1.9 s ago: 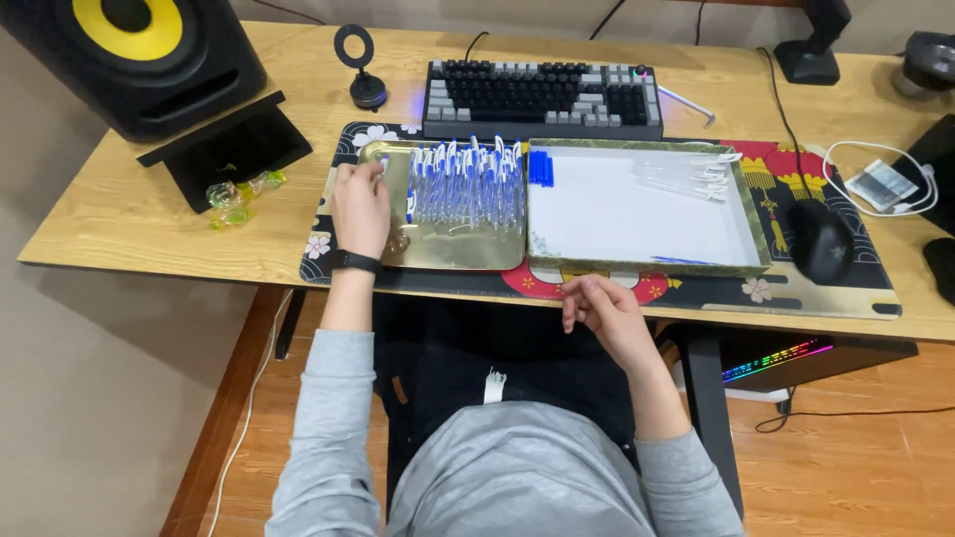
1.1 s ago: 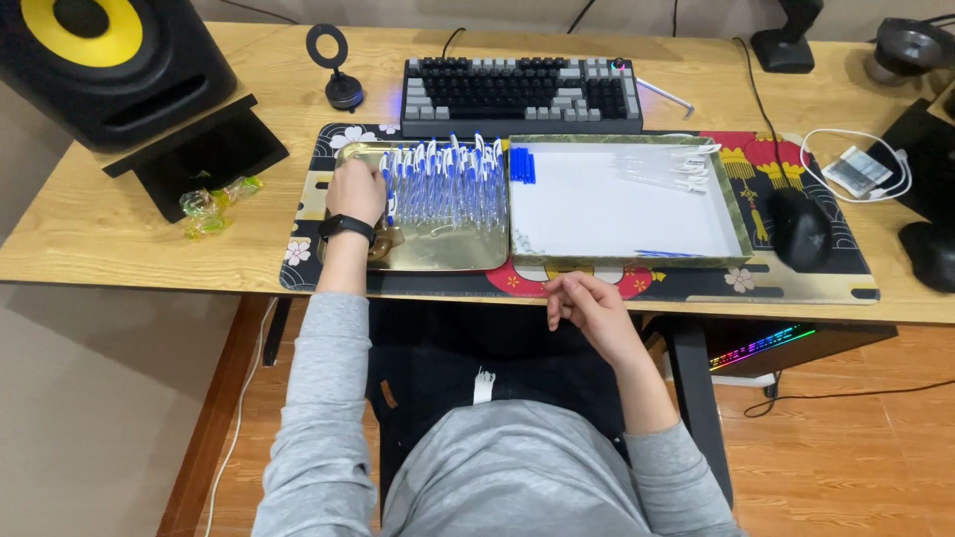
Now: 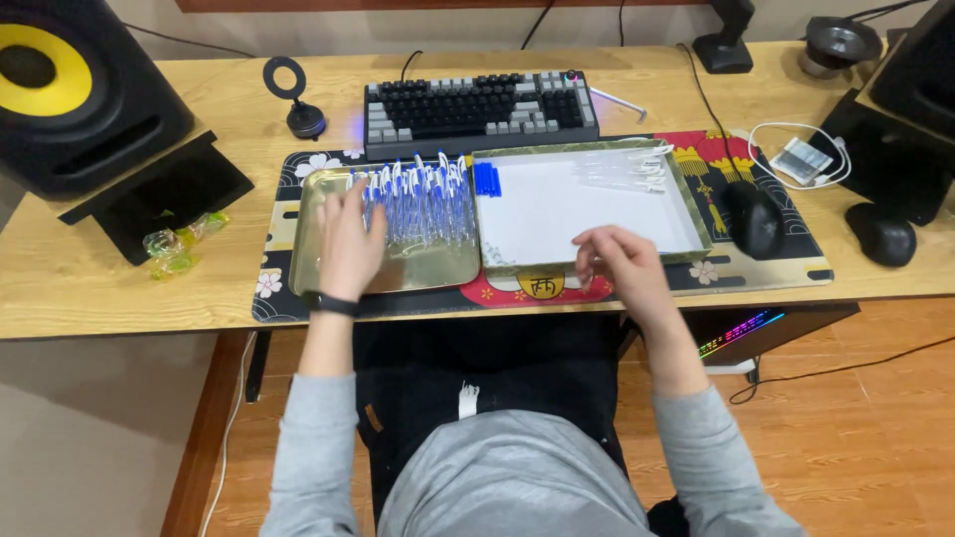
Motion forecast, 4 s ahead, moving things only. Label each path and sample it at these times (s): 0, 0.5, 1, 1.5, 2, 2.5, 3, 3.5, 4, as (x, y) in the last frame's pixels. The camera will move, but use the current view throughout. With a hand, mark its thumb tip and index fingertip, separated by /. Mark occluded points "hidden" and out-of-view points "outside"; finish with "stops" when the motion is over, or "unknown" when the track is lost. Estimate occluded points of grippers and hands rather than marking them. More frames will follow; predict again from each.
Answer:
clear pen barrel with white clip: hidden hidden hidden (595, 191) (500, 275) (459, 282) (458, 318) (451, 321) (451, 302)
left hand: (379, 209)/(367, 184) (500, 320)/(511, 306) (497, 318)/(509, 307) (498, 317)/(509, 305) (483, 308)/(487, 288) (438, 295)/(440, 279) (451, 296)/(457, 289) (448, 294)/(456, 288) (469, 301)/(452, 296)
right hand: (596, 233)/(574, 241) (622, 207)/(630, 199) (620, 200)/(629, 182) (603, 206)/(610, 195) (494, 293)/(491, 272) (509, 245)/(504, 230) (498, 251)/(495, 244) (502, 254)/(501, 246) (519, 243)/(521, 239)

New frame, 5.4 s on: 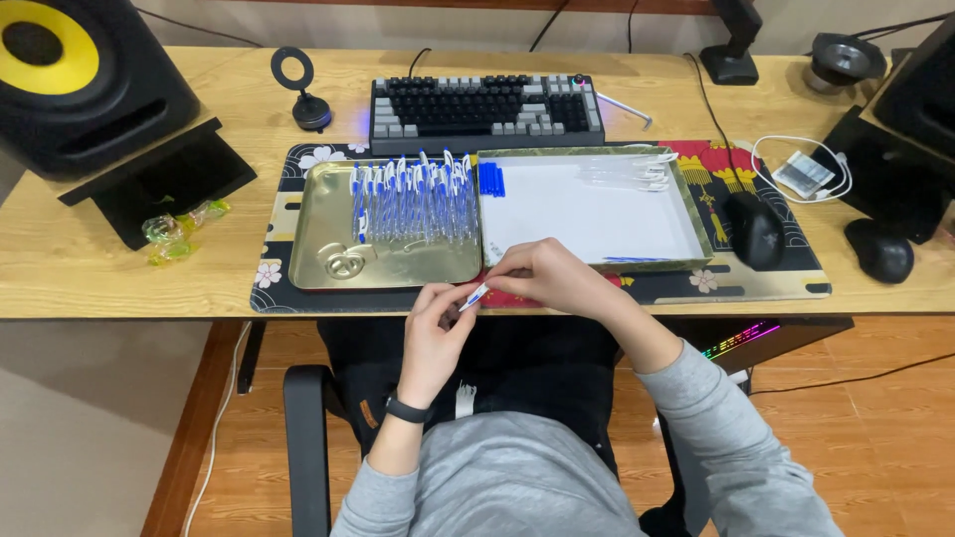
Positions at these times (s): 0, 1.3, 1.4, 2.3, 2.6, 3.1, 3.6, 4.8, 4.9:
clear pen barrel with white clip: (467, 304) (451, 295) (450, 294) (469, 317) (483, 328) stops
thin blue ink refill: hidden (639, 263) (641, 263) (688, 265) (551, 285) (547, 287) (558, 278) (536, 293) (537, 291)
left hand: (475, 308)/(477, 287) (461, 297)/(454, 275) (460, 296)/(453, 275) (486, 315)/(482, 296) (517, 329)/(513, 308) (508, 322)/(506, 315) (499, 319)/(502, 295) (506, 325)/(501, 312) (508, 327)/(501, 313)
right hand: (492, 286)/(483, 279) (650, 263)/(647, 264) (648, 263)/(647, 265) (670, 266)/(669, 245) (541, 297)/(536, 292) (545, 290)/(531, 286) (567, 275)/(578, 253) (551, 283)/(542, 279) (555, 283)/(556, 260)

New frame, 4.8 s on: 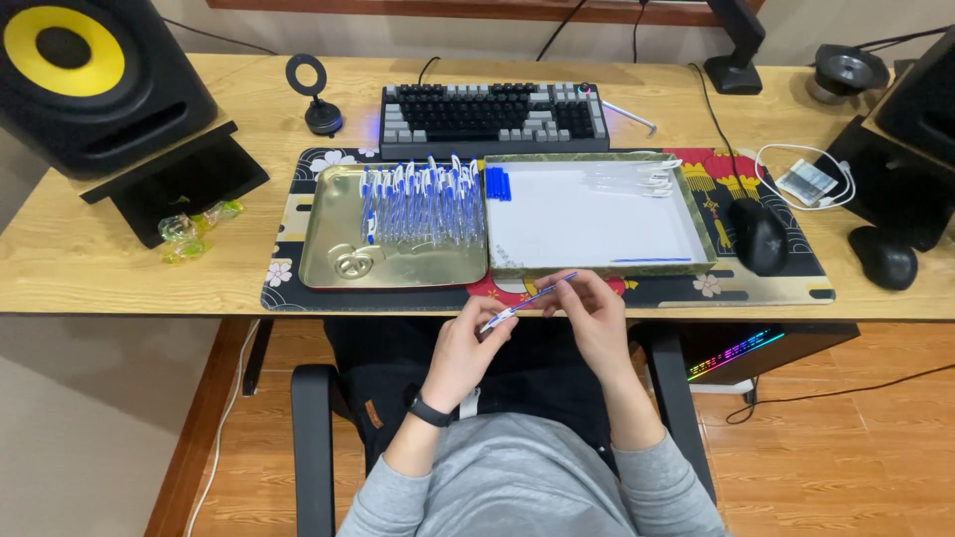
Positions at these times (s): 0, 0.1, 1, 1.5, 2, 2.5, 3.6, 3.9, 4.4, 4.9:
blue pen plunger: hidden hidden hidden hidden (509, 185) (527, 182) (521, 307) stops
right hand: (558, 282)/(550, 279) (563, 283)/(563, 261) (528, 292)/(544, 258) (529, 223)/(516, 203) (522, 207)/(510, 191) (534, 206)/(525, 195) (535, 296)/(533, 281) (537, 292)/(536, 278) (534, 301)/(533, 286) (529, 306)/(531, 289)

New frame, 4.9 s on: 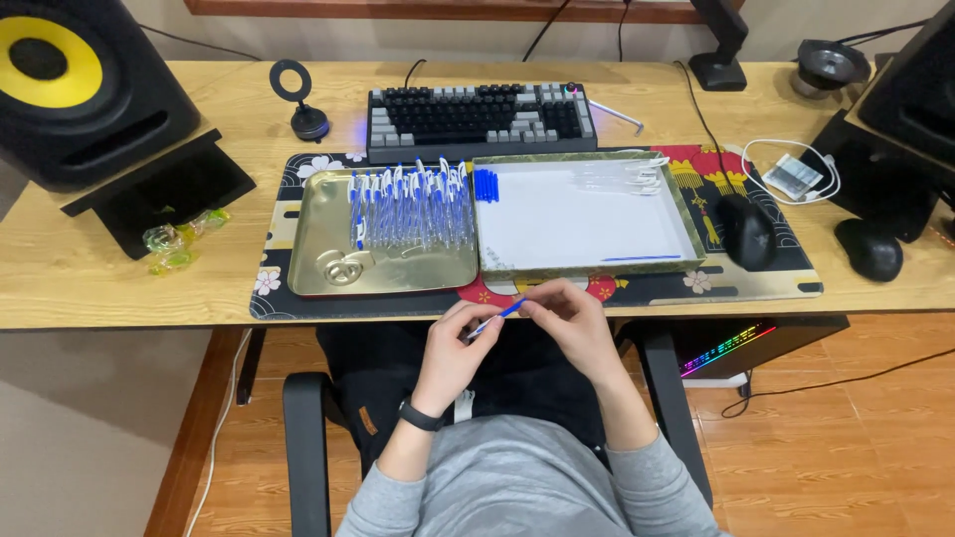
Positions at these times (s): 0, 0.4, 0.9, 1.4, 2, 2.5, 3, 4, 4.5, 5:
clear pen barrel with white clip: (479, 328) (483, 329) (495, 316) (497, 314) (498, 318) (481, 301) (497, 312) (488, 310) (496, 311) (499, 319)
blue pen plunger: (512, 309) (509, 314) (531, 296) (525, 306) (527, 312) (507, 286) (528, 302) (524, 294) (527, 300) hidden
left hand: (499, 321)/(503, 312) (505, 323)/(507, 305) (502, 324)/(505, 306) (489, 320)/(497, 309) (491, 323)/(501, 311) (476, 311)/(485, 297) (492, 320)/(496, 308) (490, 319)/(494, 298) (490, 318)/(494, 309) (498, 324)/(503, 314)
right hand: (520, 309)/(521, 291) (517, 319)/(517, 308) (533, 300)/(536, 289) (530, 307)/(521, 298) (532, 310)/(513, 306) (535, 293)/(510, 289) (536, 292)/(506, 295) (544, 287)/(508, 287) (548, 287)/(510, 286) (535, 298)/(511, 308)

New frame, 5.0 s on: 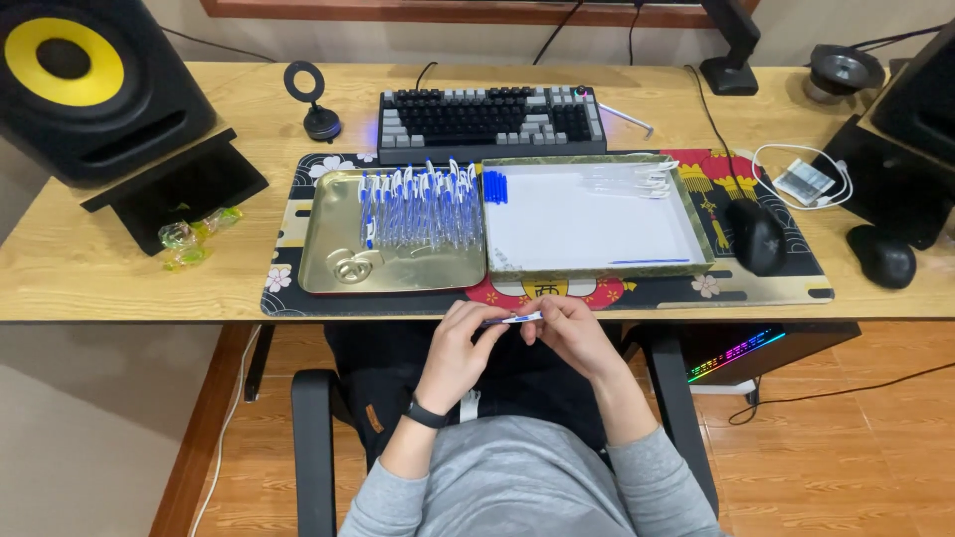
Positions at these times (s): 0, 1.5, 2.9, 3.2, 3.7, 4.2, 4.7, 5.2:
clear pen barrel with white clip: (507, 319) (429, 280) (349, 214) (359, 211) stops
left hand: (506, 324)/(511, 314) (434, 280)/(435, 265) (356, 219)/(348, 220) (394, 233)/(399, 224) (568, 388)/(572, 396) (513, 368)/(513, 390) (587, 407)/(594, 403) (628, 476)/(659, 473)
right hand: (543, 299)/(519, 309) (565, 284)/(544, 279) (564, 288)/(542, 281) (563, 286)/(540, 281) (521, 324)/(503, 334) (479, 437)/(469, 448) (462, 458)/(451, 475) (438, 482)/(427, 498)

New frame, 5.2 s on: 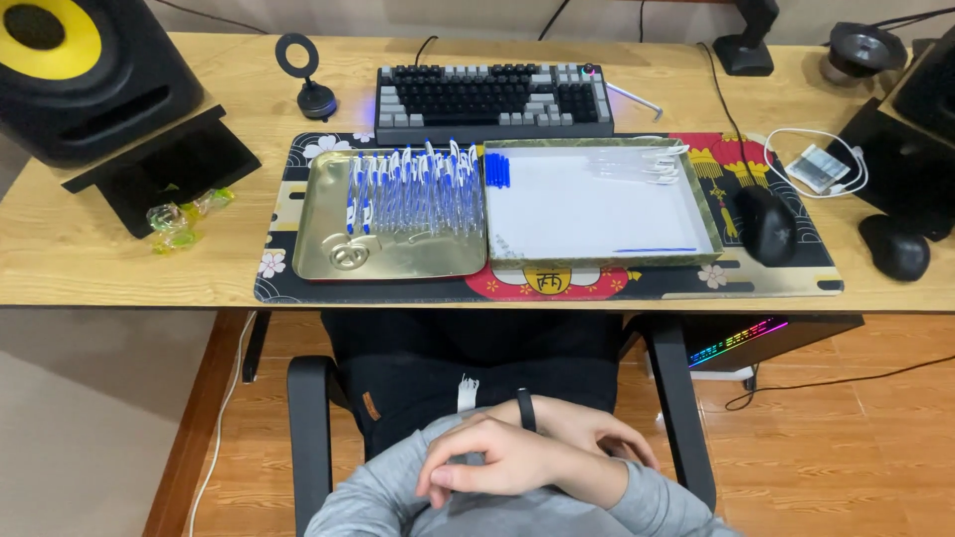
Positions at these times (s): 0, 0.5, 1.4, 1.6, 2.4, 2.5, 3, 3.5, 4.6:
clear pen barrel with white clip: hidden hidden (626, 182) (616, 194) (463, 303) (446, 314) (444, 300) (444, 299) (446, 287)
left hand: (626, 466)/(657, 464) (620, 458)/(642, 471) (520, 345)/(533, 349) (520, 344)/(535, 347) (463, 291)/(491, 294) (430, 278)/(460, 311) (449, 279)/(468, 302) (450, 279)/(467, 302) (445, 282)/(460, 277)
right hand: (432, 477)/(421, 493) (427, 504)/(414, 510) (623, 201)/(634, 177) (617, 205)/(620, 197) (507, 320)/(504, 305) (518, 284)/(507, 286) (517, 244)/(511, 229) (509, 237)/(505, 229) (502, 243)/(502, 239)

